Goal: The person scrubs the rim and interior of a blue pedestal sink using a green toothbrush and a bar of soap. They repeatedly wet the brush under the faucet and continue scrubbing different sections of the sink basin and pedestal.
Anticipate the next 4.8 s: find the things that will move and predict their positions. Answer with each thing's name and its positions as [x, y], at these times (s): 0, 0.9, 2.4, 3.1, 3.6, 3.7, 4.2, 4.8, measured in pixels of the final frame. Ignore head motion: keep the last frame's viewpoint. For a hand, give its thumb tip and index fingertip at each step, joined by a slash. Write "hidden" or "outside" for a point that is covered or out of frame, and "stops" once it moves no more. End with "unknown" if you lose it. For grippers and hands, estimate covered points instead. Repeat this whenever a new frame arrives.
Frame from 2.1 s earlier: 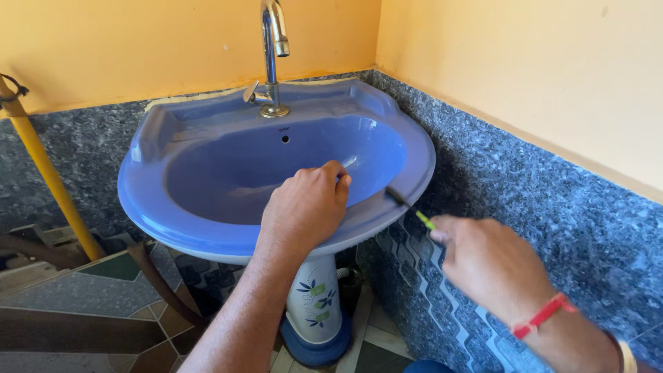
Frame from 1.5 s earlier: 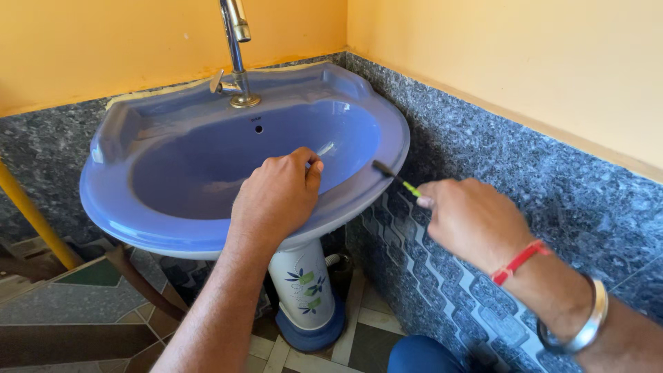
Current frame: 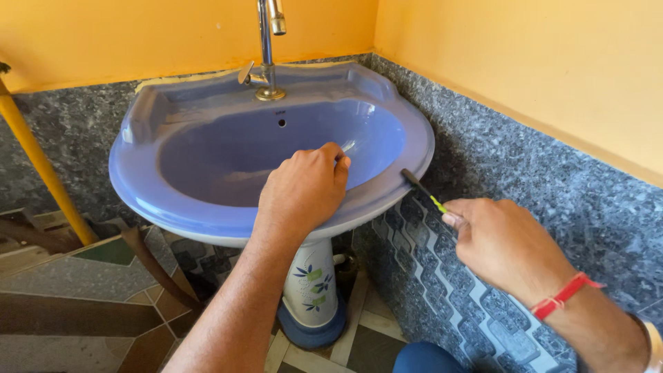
green and black toothbrush: [432, 198] [420, 194] [378, 207] [381, 195] [375, 194] [381, 186] [379, 198] [378, 203]
left hand: [344, 160]/[334, 165] [343, 157]/[333, 163] [332, 155]/[325, 163] stops
right hand: [463, 227]/[446, 215] [452, 229]/[434, 213] [425, 237]/[411, 226] [426, 226]/[427, 221] [415, 227]/[419, 222] [420, 216]/[422, 212] [418, 232]/[418, 226] [417, 238]/[412, 228]

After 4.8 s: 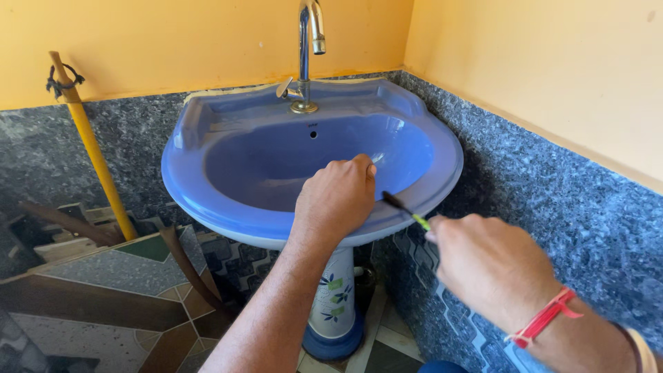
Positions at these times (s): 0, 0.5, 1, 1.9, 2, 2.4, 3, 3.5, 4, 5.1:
green and black toothbrush: [413, 216] [389, 227] [396, 230] [364, 245] [383, 241] [367, 258] [393, 251] [414, 240] [356, 233] [321, 240]
left hand: [371, 169]/[364, 174] [371, 163]/[367, 165] [362, 160]/[359, 162] [329, 150]/[329, 147] [321, 147]/[323, 143] [315, 145]/[313, 136] [315, 149]/[312, 138] [315, 150]/[314, 138] [312, 149]/[310, 139] [328, 243]/[340, 262]
right hand: [452, 252]/[446, 242] [420, 258]/[410, 245] [436, 263]/[416, 249] [391, 282]/[385, 267] [413, 275]/[400, 257] [401, 297]/[385, 276] [420, 292]/[407, 269] [439, 277]/[426, 262] [388, 273]/[390, 270] [333, 275]/[337, 254]

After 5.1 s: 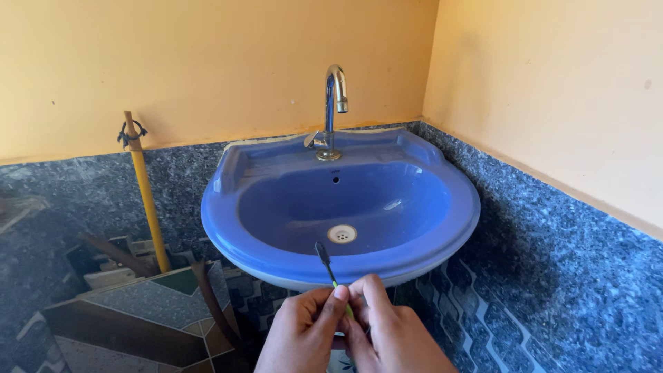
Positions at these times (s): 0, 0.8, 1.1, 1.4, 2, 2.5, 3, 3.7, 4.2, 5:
green and black toothbrush: [335, 282] [331, 270] [329, 278] [312, 274] [365, 343] [342, 286] [310, 277] [278, 269] [333, 286] [303, 286]
left hand: [341, 285]/[354, 304] [324, 276]/[306, 295] [322, 290]/[302, 298] [306, 287]/[287, 294] [358, 347]/[330, 350] [339, 298]/[324, 318] [306, 292]/[291, 304] [280, 276]/[255, 324] [329, 303]/[314, 306] [301, 295]/[283, 343]
right hand: [344, 317]/[348, 296] [375, 210]/[385, 215] stops

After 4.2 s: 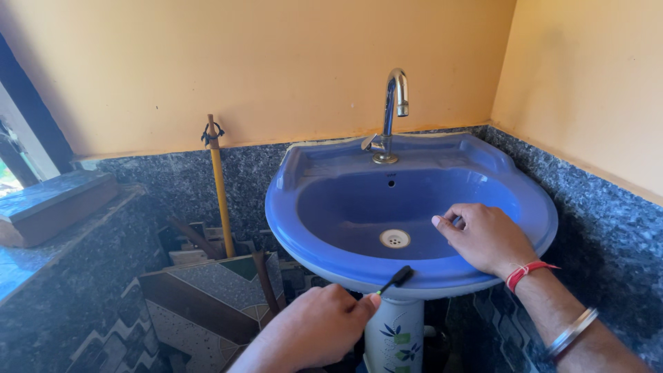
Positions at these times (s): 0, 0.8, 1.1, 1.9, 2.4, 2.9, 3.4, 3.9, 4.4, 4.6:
green and black toothbrush: [381, 291] [351, 287] [331, 285] [316, 275] [277, 270] [325, 287] [279, 260] [265, 250] [298, 259] [314, 265]
left hand: [376, 308]/[361, 308] [348, 296]/[328, 339] [330, 296]/[314, 336] [314, 288]/[301, 326] [276, 272]/[272, 296] [321, 293]/[304, 330] [280, 267]/[265, 306] [262, 258]/[248, 294] [291, 266]/[259, 312] [304, 264]/[274, 309]
right hand: [434, 221]/[447, 228] [434, 221]/[446, 228] [433, 224]/[446, 230] [397, 232]/[412, 241] [399, 235]/[411, 238] [386, 233]/[397, 238] [381, 234]/[400, 243] stops

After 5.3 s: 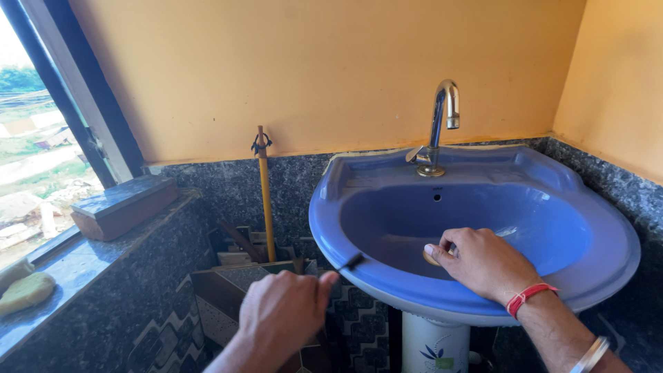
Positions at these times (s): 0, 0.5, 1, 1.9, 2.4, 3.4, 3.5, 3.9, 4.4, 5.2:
green and black toothbrush: [340, 269] [325, 246] [365, 267] [324, 233] [349, 260] [334, 265] [349, 277] [318, 243] [362, 284] [365, 276]
left hand: [334, 275]/[300, 320] [320, 248]/[291, 290] [360, 273]/[321, 314] [319, 238]/[298, 265] [343, 266]/[318, 301] [330, 272]/[306, 307] [343, 285]/[318, 319] [314, 248]/[291, 285] [356, 288]/[326, 326] [359, 280]/[331, 316]

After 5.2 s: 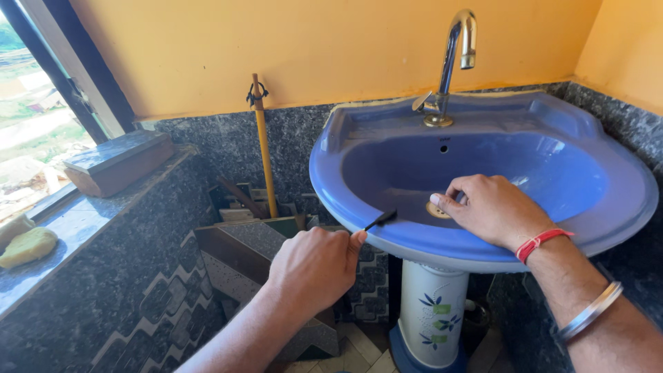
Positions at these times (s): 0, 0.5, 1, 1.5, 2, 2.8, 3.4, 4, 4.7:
green and black toothbrush: [368, 227] [344, 213] [326, 200] [361, 234] [303, 173] [300, 187] [306, 213] [297, 197] [341, 227]
left hand: [361, 231]/[332, 267] [338, 222]/[314, 258] [323, 210]/[297, 246] [352, 244]/[326, 270] [301, 182]/[286, 200] [297, 193]/[283, 214] [303, 221]/[291, 246] [298, 203]/[285, 231] [338, 237]/[324, 257]

